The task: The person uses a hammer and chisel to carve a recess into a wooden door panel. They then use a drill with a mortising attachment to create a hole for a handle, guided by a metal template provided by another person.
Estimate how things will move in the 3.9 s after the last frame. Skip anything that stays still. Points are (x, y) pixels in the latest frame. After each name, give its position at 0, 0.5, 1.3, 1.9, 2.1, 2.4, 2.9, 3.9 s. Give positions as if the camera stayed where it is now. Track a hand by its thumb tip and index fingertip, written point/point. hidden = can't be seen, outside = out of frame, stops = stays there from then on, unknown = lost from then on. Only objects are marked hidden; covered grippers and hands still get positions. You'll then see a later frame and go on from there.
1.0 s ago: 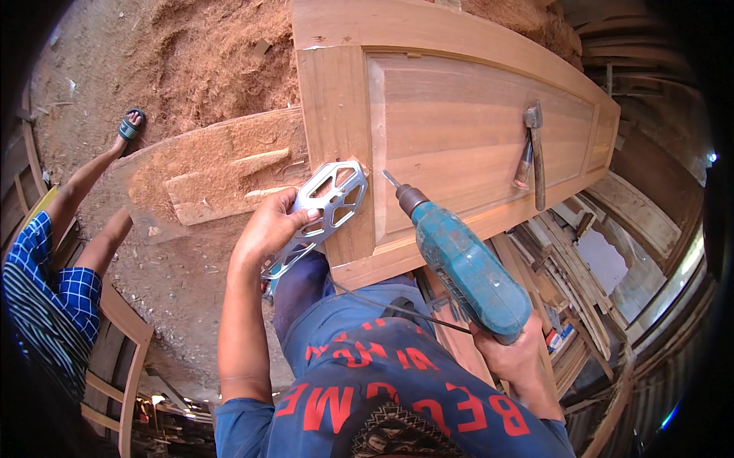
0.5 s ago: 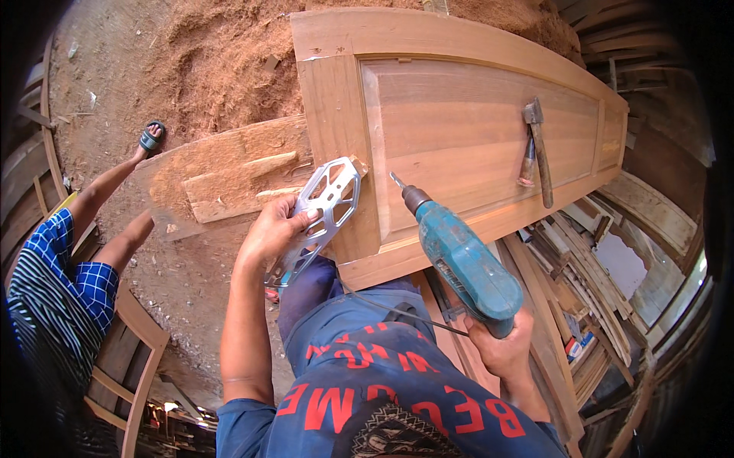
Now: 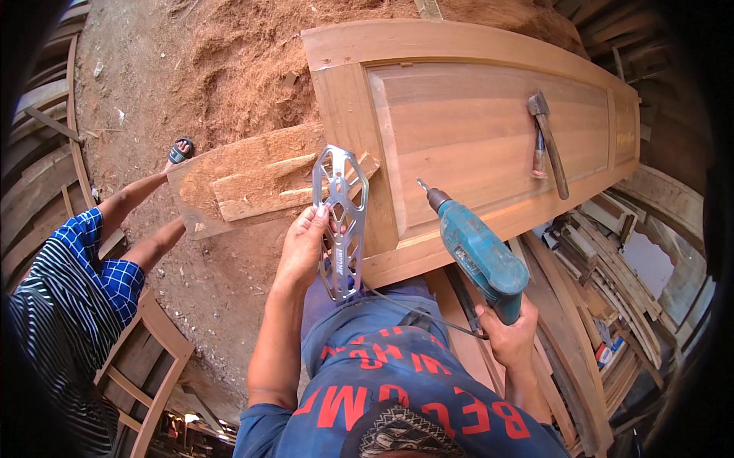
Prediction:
silver perforated metal plate: (341, 221) (352, 229) (354, 228) (355, 223) (353, 220) (351, 218) (352, 215) (343, 209)
left hand: (322, 206)/(334, 216) (324, 217)/(338, 222) (329, 219)/(342, 225) (333, 211)/(343, 215) (332, 208)/(342, 212) (331, 205)/(342, 211) (333, 204)/(343, 206) (330, 196)/(336, 200)

